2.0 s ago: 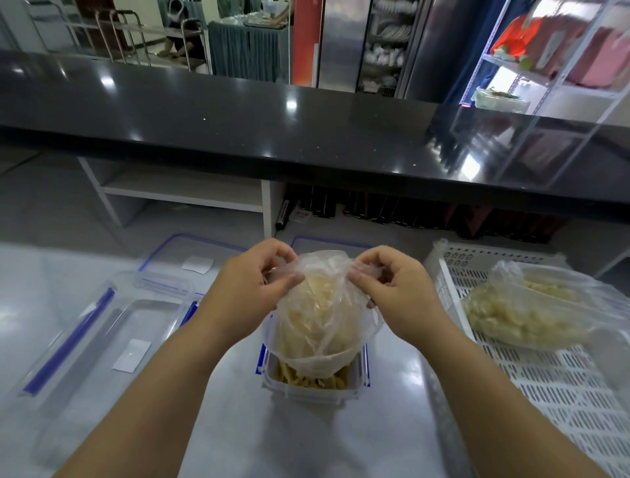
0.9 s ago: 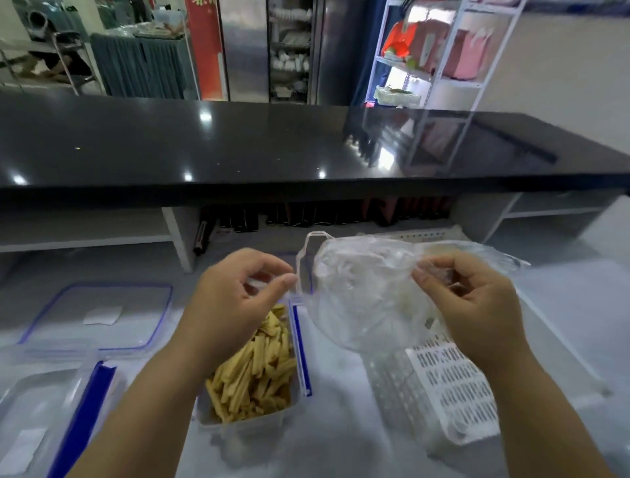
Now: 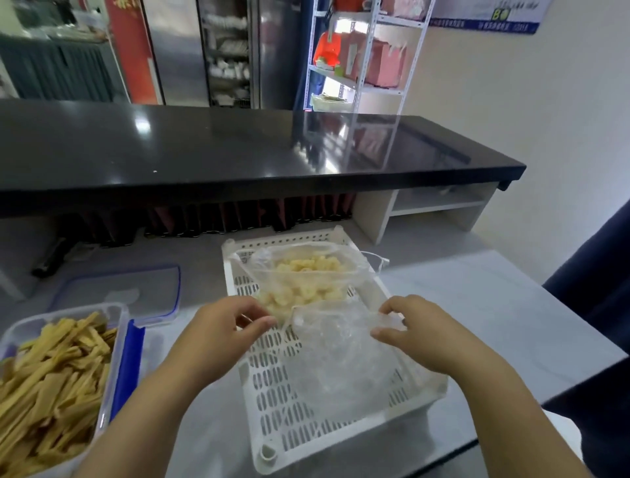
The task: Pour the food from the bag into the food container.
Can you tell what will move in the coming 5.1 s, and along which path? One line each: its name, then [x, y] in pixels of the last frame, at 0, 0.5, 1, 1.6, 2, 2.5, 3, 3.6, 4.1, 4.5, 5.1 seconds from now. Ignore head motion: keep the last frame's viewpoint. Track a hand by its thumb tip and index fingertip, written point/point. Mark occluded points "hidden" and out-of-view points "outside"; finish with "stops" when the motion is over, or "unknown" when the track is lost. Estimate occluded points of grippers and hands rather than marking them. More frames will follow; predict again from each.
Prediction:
clear plastic drawstring bag: [305, 278] [308, 277] [305, 267] [113, 309] hidden outside outside outside outside outside outside
pale round tofu puffs: [303, 283] [303, 284] [301, 278] [152, 313] outside outside outside outside outside outside outside
left hand: [275, 315]/[275, 321] [275, 245]/[259, 241] [258, 245]/[262, 266] outside/[8, 313] unknown
right hand: [369, 326]/[376, 310] [345, 255]/[362, 262] [345, 227]/[358, 245] [177, 208]/[173, 237] outside outside outside outside outside outside outside

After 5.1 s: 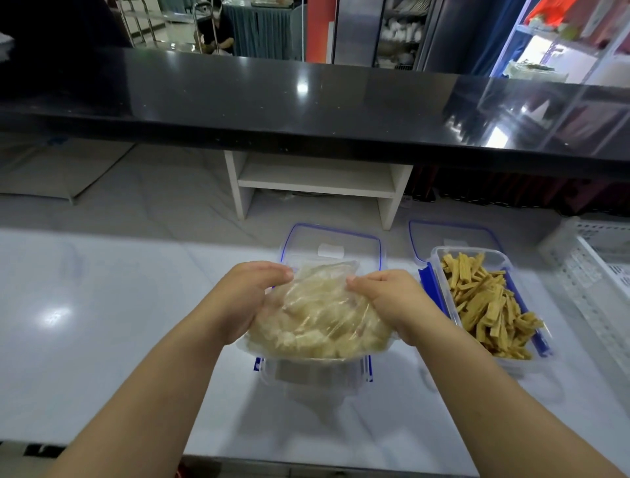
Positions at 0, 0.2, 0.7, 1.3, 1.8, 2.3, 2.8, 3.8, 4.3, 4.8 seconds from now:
clear plastic drawstring bag: [317, 317] [318, 327] [312, 330] [320, 310] [322, 312] [317, 330] [317, 324] [316, 310] [321, 274] [327, 285]
pale round tofu puffs: [317, 323] [318, 334] [312, 336] [319, 324] [322, 321] [315, 342] [316, 343] [317, 348] [316, 326] [316, 326]
left hand: [294, 278]/[300, 277] [303, 328]/[292, 292] [308, 364]/[293, 311] [308, 290]/[296, 274] [300, 297]/[304, 284] [295, 283]/[292, 312] [295, 269]/[302, 260] [300, 273]/[299, 276] [291, 240]/[291, 241] [324, 245]/[331, 234]
right hand: [342, 276]/[349, 298] [351, 280]/[350, 301] [328, 357]/[331, 301] [342, 275]/[350, 280] [340, 346]/[334, 277] [336, 307]/[337, 285] [333, 260]/[332, 271] [328, 286]/[326, 285] [348, 246]/[352, 249] [339, 259]/[344, 227]

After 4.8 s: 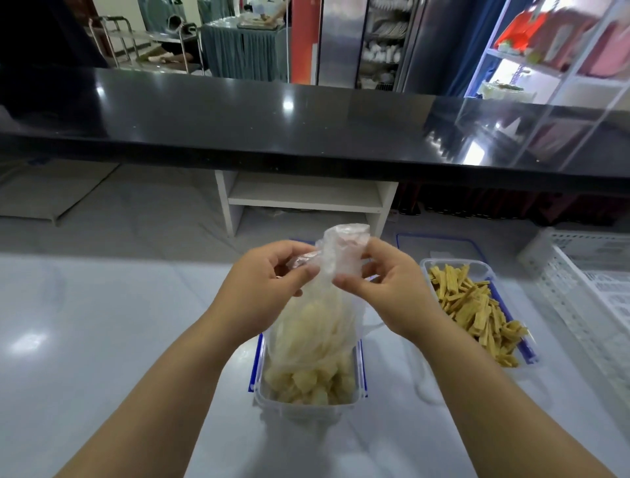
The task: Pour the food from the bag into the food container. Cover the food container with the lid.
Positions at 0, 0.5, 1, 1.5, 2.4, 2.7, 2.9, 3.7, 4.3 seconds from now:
clear plastic drawstring bag: [320, 301] [396, 288] [530, 282] outside outside stops
clear blue-rimmed lid: [439, 249] [439, 249] [439, 249] [439, 249] [439, 249] [439, 249] [439, 249] [457, 238] [478, 230]
left hand: [316, 262]/[324, 251] [336, 265]/[336, 261] [500, 266]/[507, 268] outside/[628, 280] [518, 291]/[519, 294] [457, 262]/[459, 265] [438, 252]/[437, 255] [441, 240]/[438, 247] [476, 223]/[480, 230]
right hand: [332, 276]/[336, 244] [433, 272]/[439, 275] [594, 258]/[614, 260] outside [601, 281]/[577, 265] [517, 269]/[509, 262] [497, 256]/[505, 259] [507, 246]/[513, 243] [530, 264]/[529, 248]

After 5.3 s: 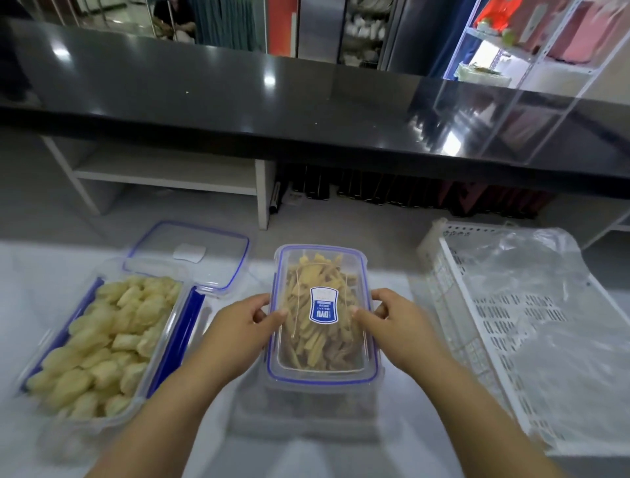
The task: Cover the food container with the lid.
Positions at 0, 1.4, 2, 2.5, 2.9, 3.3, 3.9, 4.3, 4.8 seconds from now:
left hand: [284, 304]/[291, 305] [293, 300]/[291, 267] [290, 295]/[289, 278] [290, 299]/[258, 275] [289, 298]/[285, 308] [288, 296]/[280, 311] [194, 275]/[194, 278] [94, 254]/[96, 257] [105, 264]/[97, 278]
right hand: [354, 305]/[358, 300] [349, 310]/[361, 270] [351, 307]/[362, 271] [351, 309]/[380, 278] [353, 309]/[359, 322] [354, 306]/[367, 318] [272, 281]/[281, 255] [213, 268]/[234, 262] [237, 274]/[235, 277]

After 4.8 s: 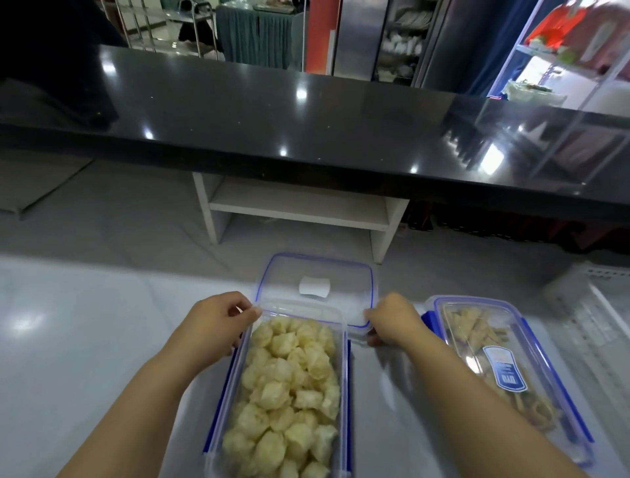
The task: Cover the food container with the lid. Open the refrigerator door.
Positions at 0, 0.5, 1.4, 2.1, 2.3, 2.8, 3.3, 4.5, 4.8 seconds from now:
clear blue-rimmed lid: [315, 288] [331, 268] [310, 385] [288, 389] stops
left hand: [259, 306]/[252, 321] [247, 284]/[249, 307] [241, 425]/[251, 383] [239, 383]/[228, 395] [238, 376]/[230, 371] [243, 373]/[248, 365] [245, 365]/[231, 332] [253, 353]/[236, 352] [375, 405]/[360, 362]
right hand: [370, 315]/[375, 320] [399, 294]/[394, 281] [352, 422]/[362, 370] [313, 400]/[329, 364] [308, 400]/[327, 363] [313, 401]/[332, 366] [329, 384]/[356, 351] [342, 410]/[362, 374] [471, 474]/[481, 418]

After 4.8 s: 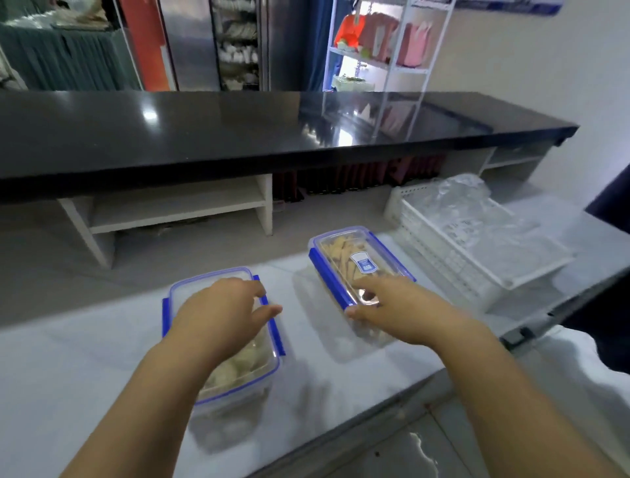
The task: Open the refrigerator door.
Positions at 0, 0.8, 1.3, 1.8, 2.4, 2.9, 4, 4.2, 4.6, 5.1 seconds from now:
left hand: [283, 300]/[269, 286] outside outside outside outside outside outside outside unknown
right hand: [345, 306]/[348, 283] outside outside outside outside outside unknown

